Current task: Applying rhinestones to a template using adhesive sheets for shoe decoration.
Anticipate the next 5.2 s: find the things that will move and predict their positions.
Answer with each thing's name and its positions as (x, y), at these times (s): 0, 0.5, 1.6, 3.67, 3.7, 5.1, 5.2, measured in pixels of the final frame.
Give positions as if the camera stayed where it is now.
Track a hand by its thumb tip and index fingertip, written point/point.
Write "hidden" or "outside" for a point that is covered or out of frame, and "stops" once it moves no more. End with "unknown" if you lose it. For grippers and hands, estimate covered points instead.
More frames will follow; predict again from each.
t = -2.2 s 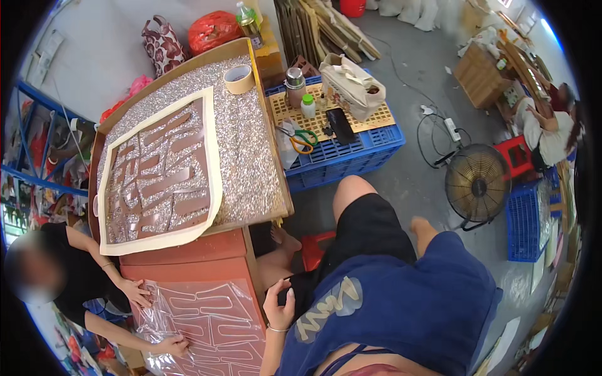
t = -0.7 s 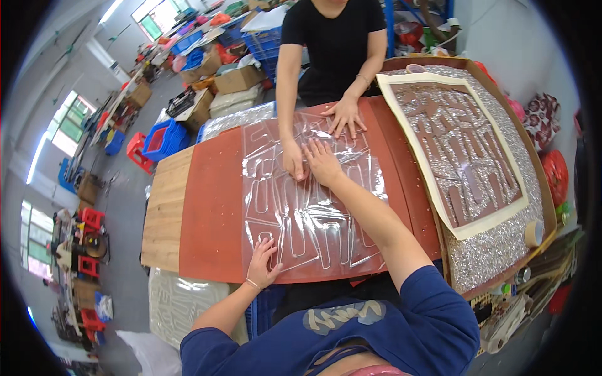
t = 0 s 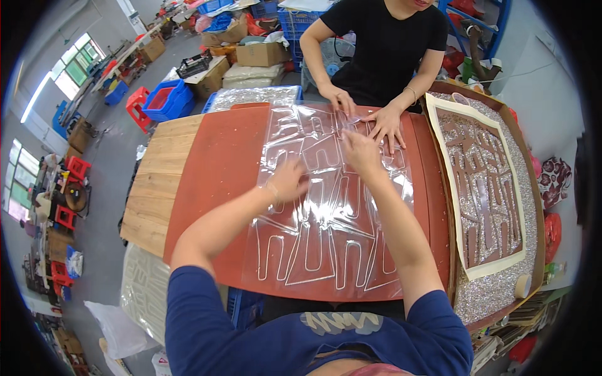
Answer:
thin clear backing film: (331, 193) (341, 191) (338, 191) (340, 201) (342, 200) (333, 244) (337, 259)
clear adhesive sheet with outlines: (331, 193) (341, 193) (338, 193) (339, 200) (341, 199) (344, 193) (344, 193)
left hand: (305, 185)/(305, 171) (324, 131)/(321, 118) (309, 123)/(314, 116) (284, 135)/(291, 130) (283, 138)/(290, 133) (245, 228)/(245, 229) (241, 249)/(241, 249)
right hand: (346, 136)/(346, 133) (329, 181)/(331, 168) (323, 205)/(323, 189) (355, 235)/(352, 222) (355, 235)/(352, 222) (392, 268)/(387, 254) (396, 284)/(390, 270)

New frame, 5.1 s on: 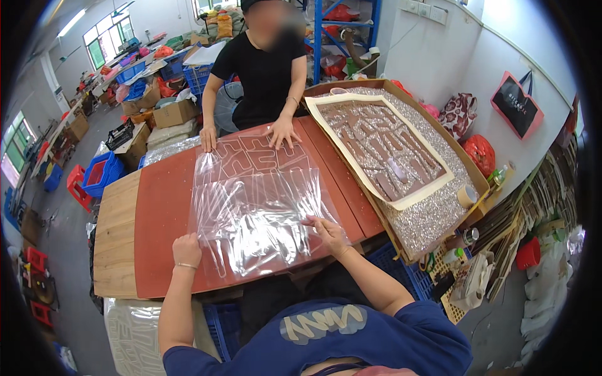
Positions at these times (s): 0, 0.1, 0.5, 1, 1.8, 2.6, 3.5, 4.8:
thin clear backing film: (259, 218) (265, 226) (283, 266) (298, 306) (277, 294) (239, 318) hidden (145, 374)
clear adhesive sheet with outlines: (259, 188) (259, 188) (259, 188) (259, 188) (260, 194) (261, 210) (250, 193) (260, 198)
left hand: (195, 241)/(195, 242) (196, 257)/(196, 257) (210, 325)/(208, 319) (201, 341)/(193, 336) (294, 316)/(292, 298) outside (231, 206)/(235, 194) unknown
right hand: (316, 222)/(308, 215) (325, 232)/(316, 225) (362, 293)/(350, 289) (342, 326)/(334, 316) (314, 206)/(305, 184) (309, 275)/(305, 260) (300, 242)/(302, 226) outside

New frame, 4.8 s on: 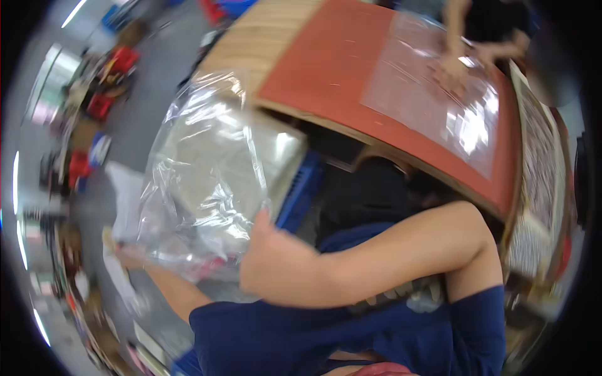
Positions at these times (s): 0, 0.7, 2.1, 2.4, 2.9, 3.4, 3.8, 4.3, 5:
thin clear backing film: (202, 179) (218, 64) (296, 39) stops
right hand: (265, 274)/(266, 260) (245, 90)/(227, 111) (341, 82)/(332, 87) (426, 169)/(417, 171) (417, 222)/(413, 223) (427, 232)/(421, 222) (447, 239)/(448, 249) (433, 257)/(430, 247) (426, 230)/(430, 228)

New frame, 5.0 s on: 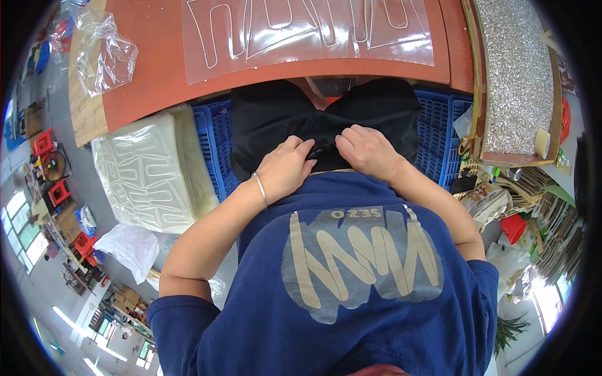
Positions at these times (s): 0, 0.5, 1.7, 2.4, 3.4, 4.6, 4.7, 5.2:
brown stencil with cream taped border: (505, 5) (505, 5) (505, 5) (505, 5) outside outside stops
left hand: (313, 163)/(311, 145) (309, 154)/(307, 145) (252, 183)/(257, 190) (170, 110)/(189, 101) (173, 58)/(183, 49) (185, 61)/(186, 62) stops
right hand: (342, 153)/(347, 148) (344, 166)/(345, 161) (401, 157)/(400, 157) unknown

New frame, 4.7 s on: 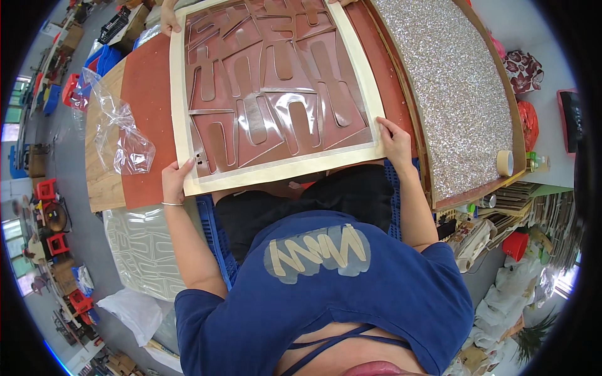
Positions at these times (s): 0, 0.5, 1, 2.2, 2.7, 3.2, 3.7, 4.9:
right hand: (383, 127)/(380, 119) (382, 126)/(378, 118) (383, 125)/(379, 117) (371, 133)/(348, 112) (348, 116)/(337, 109) (229, 172)/(214, 137) (230, 171)/(218, 136) (267, 88)/(272, 77)

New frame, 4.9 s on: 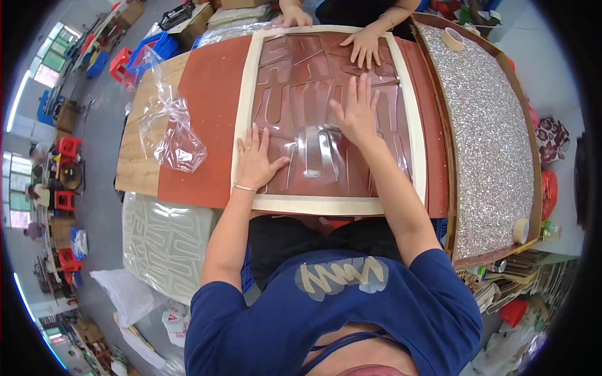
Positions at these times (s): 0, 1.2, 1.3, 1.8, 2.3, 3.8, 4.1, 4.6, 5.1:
right hand: (327, 127)/(331, 116) (391, 59)/(406, 50) (377, 95)/(396, 75) (353, 63)/(372, 46) (271, 181)/(270, 151) (504, 201)/(506, 211) (480, 182)/(486, 184) (475, 230)/(476, 230) (506, 228)/(514, 222)

